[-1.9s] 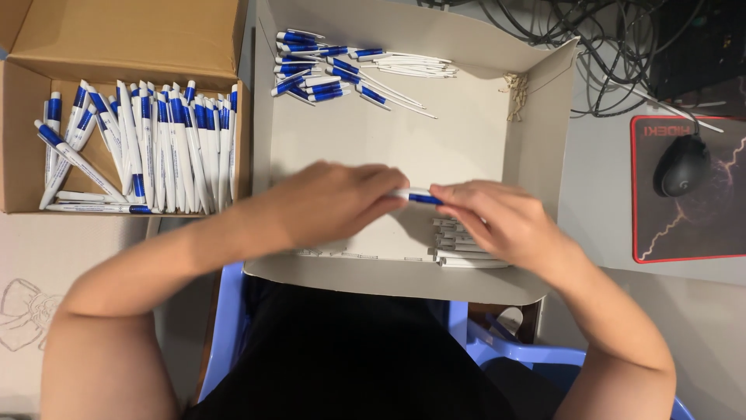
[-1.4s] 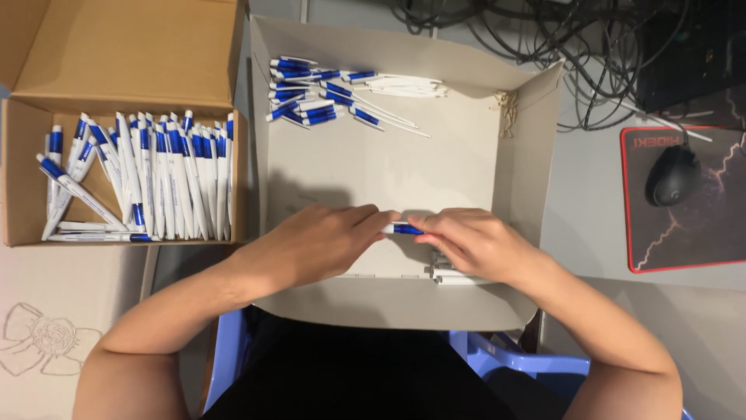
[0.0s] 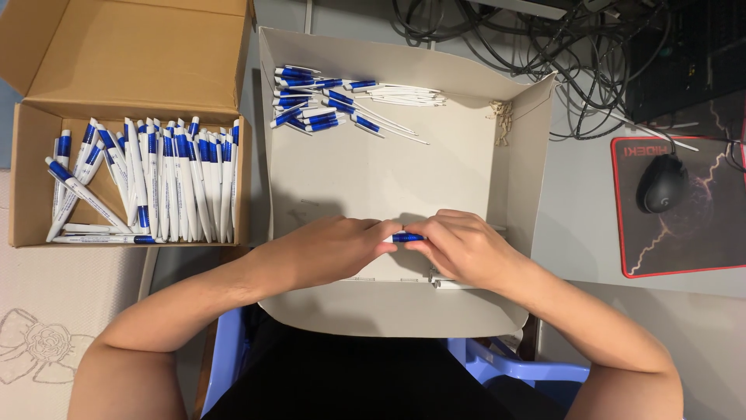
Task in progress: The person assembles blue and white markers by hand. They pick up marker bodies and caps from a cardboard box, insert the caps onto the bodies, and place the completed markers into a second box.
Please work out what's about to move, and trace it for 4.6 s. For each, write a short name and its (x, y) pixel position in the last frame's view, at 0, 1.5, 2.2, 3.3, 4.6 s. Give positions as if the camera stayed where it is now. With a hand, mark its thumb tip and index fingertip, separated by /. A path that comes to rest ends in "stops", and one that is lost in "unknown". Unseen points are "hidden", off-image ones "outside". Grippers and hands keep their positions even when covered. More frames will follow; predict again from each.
blue and white marker: (385, 239) (385, 248) (387, 248) (385, 251) (383, 255)
left hand: (388, 248)/(384, 245) (386, 256)/(399, 241) (388, 253)/(393, 248) (386, 258)/(395, 245) (385, 262)/(379, 258)
right hand: (411, 242)/(408, 234) (414, 252)/(418, 251) (414, 255)/(414, 252) (407, 262)/(414, 255) (405, 267)/(417, 259)

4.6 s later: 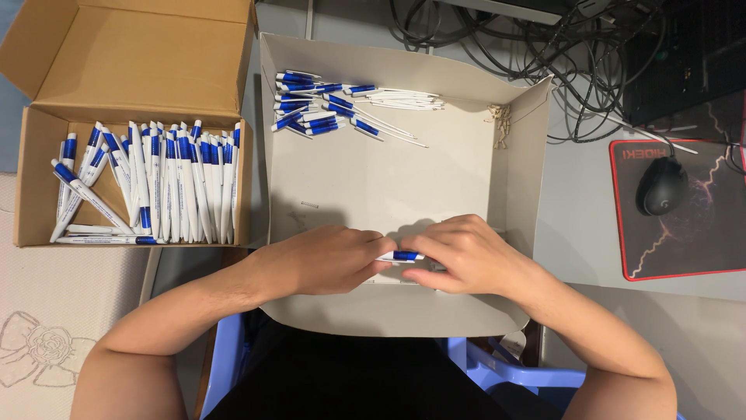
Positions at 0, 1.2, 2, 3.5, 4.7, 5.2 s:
blue and white marker: (380, 255) (381, 256) (383, 254) (170, 168) hidden hidden
left hand: (382, 263)/(377, 260) (384, 263)/(381, 258) (370, 261)/(392, 247) (136, 145)/(176, 207) (253, 149)/(249, 140) (385, 125)/(375, 127)
right hand: (402, 267)/(415, 259) (402, 268)/(417, 261) (410, 257)/(432, 263) (416, 254)/(443, 259) (427, 255)/(440, 258) (427, 254)/(442, 258)

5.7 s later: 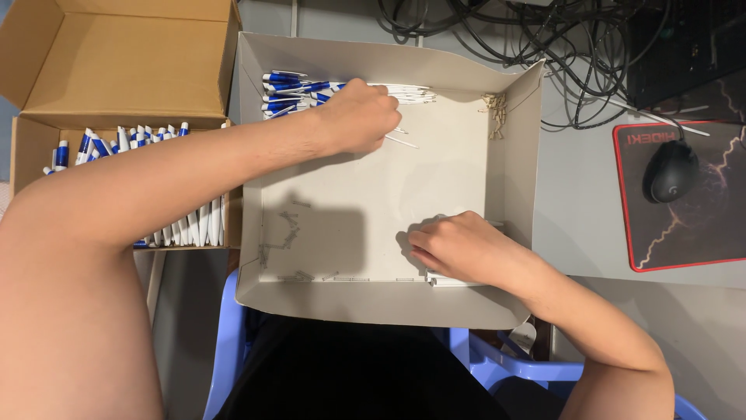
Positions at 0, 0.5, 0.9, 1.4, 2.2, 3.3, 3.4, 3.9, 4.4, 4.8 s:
thin white ink refill: (390, 138) (426, 200) (441, 209) (438, 210) (415, 222) (414, 228) (415, 229) (415, 234) (406, 221) (380, 192)
left hand: (376, 127)/(376, 126) (399, 198)/(399, 193) (322, 200)/(325, 189) (313, 183)/(310, 189) (373, 218)/(373, 218) (389, 227)/(386, 223) (391, 229)/(391, 222) (389, 228)/(392, 233) (374, 206)/(371, 207) (347, 200)/(349, 197)
right hand: (417, 248)/(422, 251) (431, 202)/(416, 202) (431, 203)/(418, 214) (436, 212)/(430, 211) (418, 221)/(409, 220) (414, 227)/(405, 226) (414, 227)/(407, 225) (406, 235)/(404, 225) (444, 196)/(418, 191) (439, 233)/(436, 222)

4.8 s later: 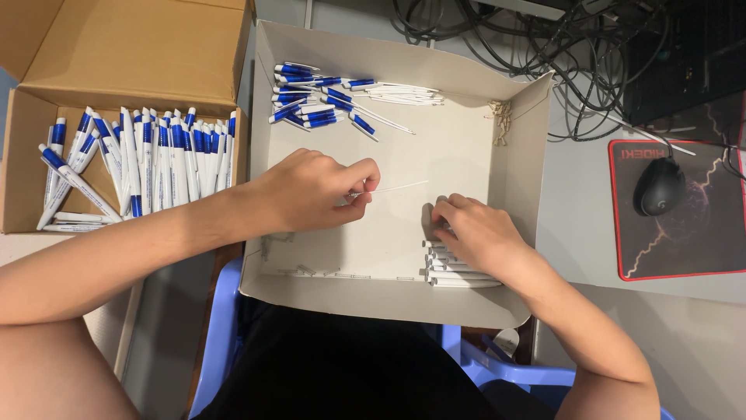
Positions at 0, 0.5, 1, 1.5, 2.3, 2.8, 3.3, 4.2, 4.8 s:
thin white ink refill: (396, 188) (397, 180) (401, 165) (420, 207) (409, 214) hidden hidden hidden hidden
white marker barrel: hidden (449, 210) (440, 223) (434, 232) (435, 230) (433, 231) (433, 230) (432, 228) (418, 226)
blue marker cap with clip: (321, 123) (321, 123) (321, 123) (321, 123) (321, 123) hidden hidden hidden (382, 244)
left hand: (358, 195)/(362, 192) (373, 195)/(375, 189) (391, 199)/(393, 193) (413, 218)/(417, 220) (407, 220)/(406, 221) (331, 171)/(333, 166) (295, 137)/(303, 133) (324, 124)/(323, 123) (373, 251)/(382, 246)
right hand: (443, 233)/(439, 223) (435, 204)/(427, 201) (423, 222)/(406, 187) (419, 238)/(417, 205) (420, 237)/(424, 205) (415, 232)/(407, 214) (414, 233)/(412, 230) (417, 235)/(418, 217) (416, 228)/(413, 224)

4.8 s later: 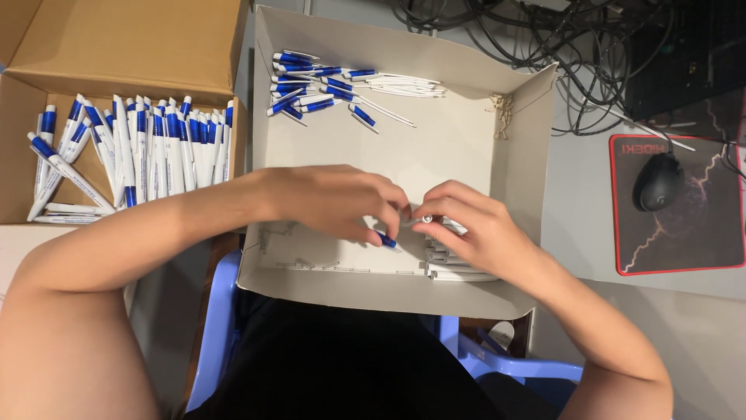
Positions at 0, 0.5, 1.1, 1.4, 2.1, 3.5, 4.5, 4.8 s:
white marker barrel: (420, 220) (392, 205) (375, 182) (379, 184) (381, 188) (420, 185) (424, 191) (422, 197)
blue marker cap with clip: (384, 238) (371, 223) (357, 203) (358, 204) (360, 207) (365, 159) (366, 183) (368, 192)
small beige click piece: hidden hidden hidden (435, 138) (394, 182) (407, 173) hidden hidden
left hand: (374, 245)/(383, 240) (366, 227)/(372, 218) (351, 210)/(358, 207) (351, 206)/(358, 204) (358, 212)/(361, 208) (368, 161)/(374, 152) (372, 184)/(373, 173) (376, 196)/(375, 190)
right hand: (418, 222)/(416, 218) (453, 143)/(448, 136) (494, 106)/(492, 102) (435, 141)/(437, 143) (404, 182)/(393, 181) (416, 188)/(412, 186) (410, 192)/(401, 187) (409, 198)/(403, 171)

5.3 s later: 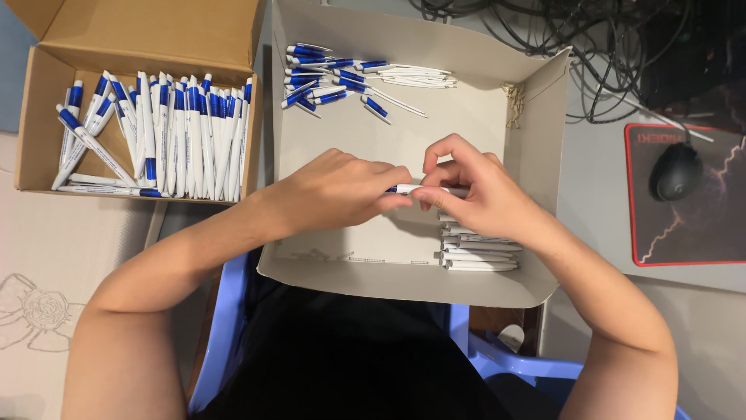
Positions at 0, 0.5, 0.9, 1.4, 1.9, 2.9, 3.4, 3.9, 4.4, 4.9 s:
blue marker cap with clip: (388, 189) (382, 181) (376, 174) (370, 177) (370, 189) (369, 192) (368, 193) stops
left hand: (400, 198)/(401, 186) (383, 178)/(377, 188) (368, 179)/(395, 171) (372, 188)/(385, 172) (371, 200)/(385, 187) stops
right hand: (418, 193)/(427, 174) (444, 187)/(437, 172) (454, 180)/(447, 171) (460, 176)/(446, 185) (461, 198)/(448, 193) (461, 202)/(449, 206) (458, 202)/(443, 193) (454, 209)/(445, 196) (455, 200)/(442, 195) (454, 200)/(448, 215)

